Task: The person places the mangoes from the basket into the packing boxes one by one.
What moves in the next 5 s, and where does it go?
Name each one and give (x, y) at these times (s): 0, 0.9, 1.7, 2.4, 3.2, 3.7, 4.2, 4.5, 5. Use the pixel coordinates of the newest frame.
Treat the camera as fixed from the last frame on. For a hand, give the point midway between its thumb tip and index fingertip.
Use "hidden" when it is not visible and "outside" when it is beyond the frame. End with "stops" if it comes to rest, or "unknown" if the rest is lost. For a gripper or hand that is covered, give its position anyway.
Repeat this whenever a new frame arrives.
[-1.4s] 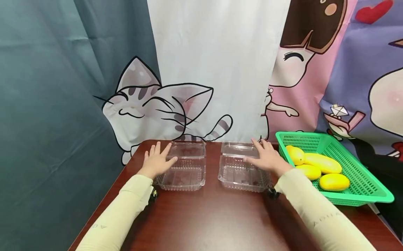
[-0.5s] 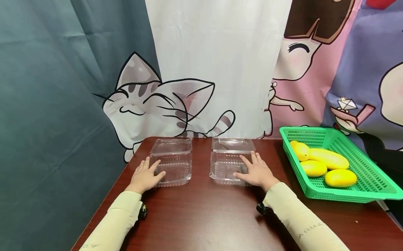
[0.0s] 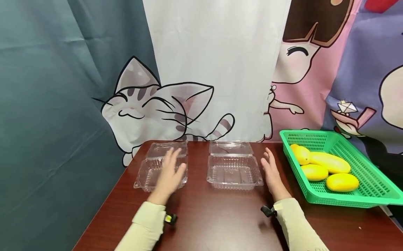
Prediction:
curved yellow mango: (300, 154) (300, 154) (300, 154) (300, 154) (299, 151) (299, 134) (274, 130) (256, 136) (239, 152)
left hand: (182, 157) (206, 170) stops
right hand: (264, 154) (252, 165) (271, 142) (298, 140) (300, 145) (305, 129) (281, 126) (263, 132) (245, 147)

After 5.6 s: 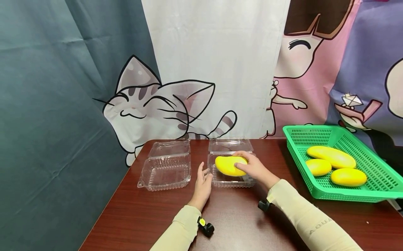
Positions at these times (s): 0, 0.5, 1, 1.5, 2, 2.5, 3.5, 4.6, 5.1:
curved yellow mango: (231, 166) (227, 171) stops
right hand: (235, 161) (231, 165) (231, 170) (230, 169) (236, 157) (267, 138) (310, 154) (315, 170) (319, 158)

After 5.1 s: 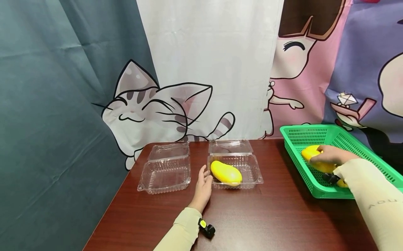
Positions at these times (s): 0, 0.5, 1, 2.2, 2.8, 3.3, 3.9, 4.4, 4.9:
curved yellow mango: (226, 174) (226, 174) (226, 174) (226, 174) (226, 174) (226, 174) (226, 174) (226, 174) (226, 183)
small oval yellow mango: (317, 159) (313, 151) (286, 145) (247, 166) (244, 166) (241, 166) (245, 169) (244, 170) (246, 179)
right hand: (317, 157) (311, 149) (283, 141) (243, 160) (242, 163) (241, 164) (261, 155) (259, 158) (258, 164)

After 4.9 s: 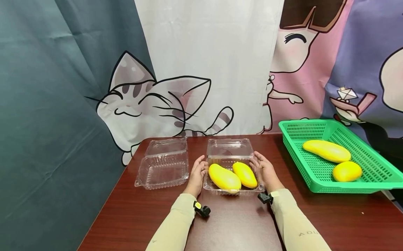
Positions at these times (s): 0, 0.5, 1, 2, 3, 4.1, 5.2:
clear plastic clamshell box: (232, 168) (231, 169) (231, 164) (232, 170) (229, 160) (227, 157) (225, 153)
curved yellow mango: (225, 178) (225, 181) (224, 179) (224, 179) (222, 165) (219, 160) (218, 156)
small oval yellow mango: (245, 175) (245, 176) (244, 175) (244, 175) (240, 160) (238, 157) (235, 152)
left hand: (203, 160) (203, 160) (203, 155) (200, 149) (206, 153) (202, 157) (205, 165)
right hand: (257, 160) (255, 159) (255, 150) (258, 148) (251, 151) (250, 157) (249, 159)

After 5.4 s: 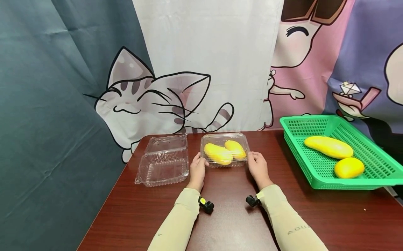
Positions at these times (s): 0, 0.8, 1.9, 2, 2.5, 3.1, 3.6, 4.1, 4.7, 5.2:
clear plastic clamshell box: (225, 150) (225, 150) (226, 150) (226, 150) (228, 148) (258, 140) (261, 140) stops
curved yellow mango: (218, 154) (219, 153) (219, 153) (219, 153) (220, 151) (249, 143) (252, 144) stops
small oval yellow mango: (236, 150) (236, 149) (235, 149) (235, 149) (237, 146) (265, 140) (268, 139) (271, 141) stops
left hand: (205, 163) (205, 161) (199, 155) (198, 154) (198, 153) (198, 153) (204, 152) (174, 138) (121, 157) (145, 157)
right hand: (249, 157) (249, 158) (248, 149) (238, 150) (221, 155) (252, 147) (257, 146) (247, 153) stops

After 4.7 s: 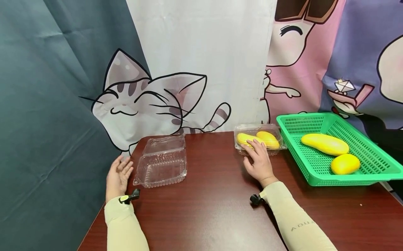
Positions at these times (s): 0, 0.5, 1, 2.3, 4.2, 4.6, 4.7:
clear plastic clamshell box: (162, 162) (169, 161) (184, 161) (202, 161) stops
long yellow mango: (326, 144) (326, 144) (326, 144) (326, 144) hidden (317, 144) (317, 138)
left hand: (118, 158) (143, 158) (160, 157) (177, 156) stops

